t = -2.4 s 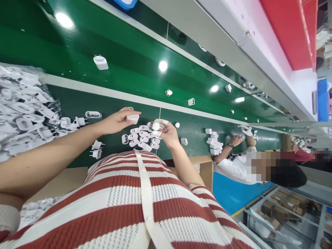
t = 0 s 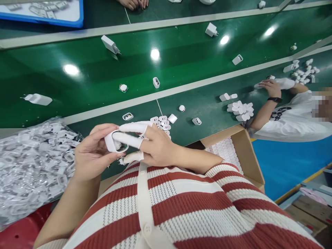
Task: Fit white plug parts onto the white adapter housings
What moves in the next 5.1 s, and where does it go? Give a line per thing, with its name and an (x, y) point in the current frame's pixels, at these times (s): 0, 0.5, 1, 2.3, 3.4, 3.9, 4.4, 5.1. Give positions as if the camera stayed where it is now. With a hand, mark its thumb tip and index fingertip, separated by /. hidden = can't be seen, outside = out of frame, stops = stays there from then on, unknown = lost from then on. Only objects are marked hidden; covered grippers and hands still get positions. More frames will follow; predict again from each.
white adapter housing: (115, 142) (140, 121) (152, 110) stops
small circuit board with white cap: (119, 143) (141, 119) hidden hidden hidden hidden hidden hidden
white adapter housing: (156, 82) (156, 82) (156, 82) (156, 82) (91, 98) (109, 110) (112, 111) (101, 91)
small circuit board with white cap: (123, 88) (123, 88) (123, 88) (111, 99) (155, 98) (155, 98) (155, 98) (158, 98)
white two-pin plug part: hidden hidden (92, 144) (132, 111) (131, 109) (126, 108) (123, 108) (106, 88)
left hand: (128, 153)/(114, 130) (144, 127)/(138, 113) (100, 139)/(97, 140) (130, 102)/(130, 96) (119, 102)/(117, 98) (137, 111)/(138, 107) (138, 112)/(138, 106) (114, 91)/(111, 90)
right hand: (128, 155)/(122, 143) (139, 122)/(138, 114) (154, 112)/(151, 109) (148, 110)/(151, 111) (146, 108)/(149, 108) (147, 108)/(144, 108) (142, 110)/(141, 111) (163, 99)/(163, 95)

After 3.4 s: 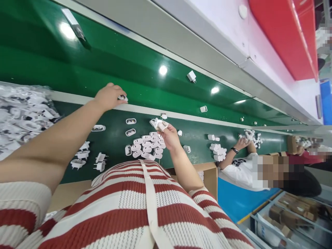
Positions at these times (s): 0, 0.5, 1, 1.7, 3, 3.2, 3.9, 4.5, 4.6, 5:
white adapter housing: (123, 98) (141, 117) (142, 118) (127, 91) (97, 86) stops
small circuit board with white cap: (164, 116) (164, 116) (164, 116) (166, 116) (164, 133) (161, 133) (165, 146) (176, 165) (175, 165) (168, 164)
white two-pin plug part: (160, 125) (144, 117) (139, 115) (126, 88) (92, 81) stops
white adapter housing: hidden hidden (149, 157) (149, 157) (149, 160) (160, 163) (136, 141) (130, 144) (132, 147) (132, 149)
left hand: (129, 103)/(127, 99) (142, 119)/(143, 115) (142, 120)/(144, 115) (131, 93)/(126, 90) (155, 154)/(155, 156) (161, 153)/(163, 157) (142, 155)/(146, 136) (126, 146)/(144, 139) (126, 143)/(143, 142) (135, 140)/(137, 144)
right hand: (159, 124)/(159, 123) (153, 120)/(150, 120) (147, 121)/(144, 120) (168, 118)/(169, 115) (161, 140)/(165, 127) (159, 141)/(161, 127) (160, 156)/(164, 138) (160, 171)/(174, 153) (160, 172)/(173, 154) (154, 170)/(165, 149)

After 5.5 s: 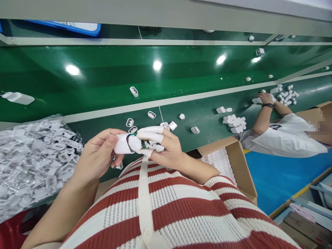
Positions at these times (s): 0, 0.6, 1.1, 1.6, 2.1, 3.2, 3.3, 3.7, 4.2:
small circuit board with white cap: (134, 143) (132, 138) (127, 138) hidden hidden hidden hidden hidden hidden
white adapter housing: (122, 144) (125, 141) (123, 139) (138, 131) hidden (175, 113) stops
white adapter housing: (134, 91) (134, 91) (134, 91) (134, 91) (134, 91) (92, 141) (93, 141) (92, 139) (86, 139)
left hand: (118, 135)/(125, 137) (117, 131)/(127, 134) (113, 136)/(126, 133) (128, 129)/(135, 127) (99, 99)/(93, 96) (124, 132)/(125, 127) (125, 132)/(125, 126) (124, 131)/(125, 128) (120, 128)/(120, 124)
right hand: (139, 151)/(133, 137) (143, 146)/(133, 141) (127, 147)/(131, 120) (136, 138)/(134, 124) unknown

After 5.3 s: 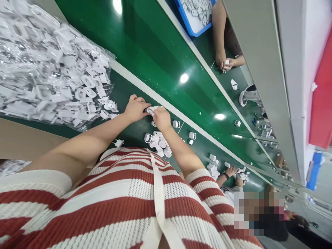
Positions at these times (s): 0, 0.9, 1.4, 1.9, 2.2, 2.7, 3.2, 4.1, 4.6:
white adapter housing: (150, 111) (140, 59) (129, 45) (129, 45) (129, 45) (129, 45) (129, 45) (129, 45) hidden
white two-pin plug part: (154, 109) (141, 54) (129, 40) (129, 40) (129, 40) (129, 40) (129, 40) (129, 40) hidden
white adapter housing: (135, 107) (135, 107) (135, 107) (140, 108) (139, 108) (138, 108) (139, 108) (138, 54) (130, 44)
white two-pin plug part: hidden (117, 141) (147, 122) (152, 115) (150, 111) (143, 107) (141, 106) (138, 50) (130, 39)
white two-pin plug part: hidden hidden hidden hidden hidden hidden hidden (115, 99) (164, 120)
left hand: (149, 112)/(150, 106) (148, 60)/(134, 58) (134, 113)/(134, 96) (139, 111)/(143, 104) (139, 112)/(141, 106) (140, 111)/(140, 106) (139, 111)/(141, 105) (148, 60)/(133, 47) (155, 117)/(166, 113)
right hand: (155, 114)/(152, 113) (121, 143)/(116, 141) (145, 126)/(145, 117) (152, 115)/(153, 111) (148, 111)/(148, 108) (148, 111)/(142, 107) (145, 111)/(141, 110) (116, 110)/(112, 102) (157, 127)/(157, 120)

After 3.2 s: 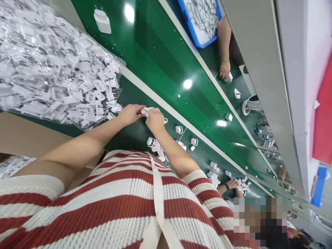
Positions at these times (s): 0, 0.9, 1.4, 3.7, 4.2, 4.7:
white adapter housing: (145, 112) (147, 61) (142, 52) (142, 52) hidden hidden
white two-pin plug part: (147, 110) (148, 58) (142, 48) hidden hidden hidden
white adapter housing: (163, 120) (163, 120) (164, 120) (153, 62) (131, 33) (131, 33)
white two-pin plug part: hidden (124, 104) (172, 126) (156, 58) (130, 27) (130, 27)
white adapter housing: (160, 128) (160, 128) (160, 128) (160, 128) (163, 128) (159, 120)
white two-pin plug part: hidden hidden hidden (128, 108) (183, 131) (174, 126)
left hand: (145, 115)/(146, 109) (156, 67)/(143, 54) (159, 121)/(170, 118) (154, 70)/(146, 54) (162, 130)/(163, 126) (158, 124)/(158, 119)
right hand: (150, 115)/(146, 113) (122, 112)/(119, 104) (161, 131)/(161, 124) (122, 115)/(120, 111) (171, 131)/(171, 130) unknown

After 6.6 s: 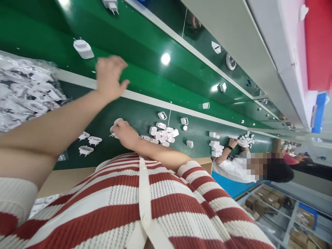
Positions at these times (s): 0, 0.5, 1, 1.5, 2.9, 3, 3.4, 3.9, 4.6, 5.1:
white adapter housing: (162, 116) (146, 111) (132, 119) (133, 120) (86, 57) (20, 31) stops
white two-pin plug part: (114, 130) (168, 124) (136, 119) (133, 118) (82, 50) (65, 50) (65, 50) (65, 50) (65, 50) hidden
white adapter housing: (136, 141) (136, 141) (136, 141) (136, 141) (136, 141) (136, 141) (136, 139) (131, 123) (132, 124) (128, 100)
white two-pin plug part: hidden hidden hidden hidden hidden (110, 134) (151, 129) (140, 120) (136, 121) (128, 97)
left hand: (129, 85)/(126, 65) (147, 115)/(148, 111) (138, 121)/(137, 115) (138, 121)/(137, 115) (105, 61)/(90, 47) (109, 83)/(103, 69) (139, 143)/(140, 134) (136, 126)/(133, 120) (132, 126)/(133, 117) (131, 104)/(128, 97)
right hand: (120, 133)/(112, 132) (163, 119)/(163, 118) (146, 120)/(140, 114) (143, 120)/(140, 120) unknown

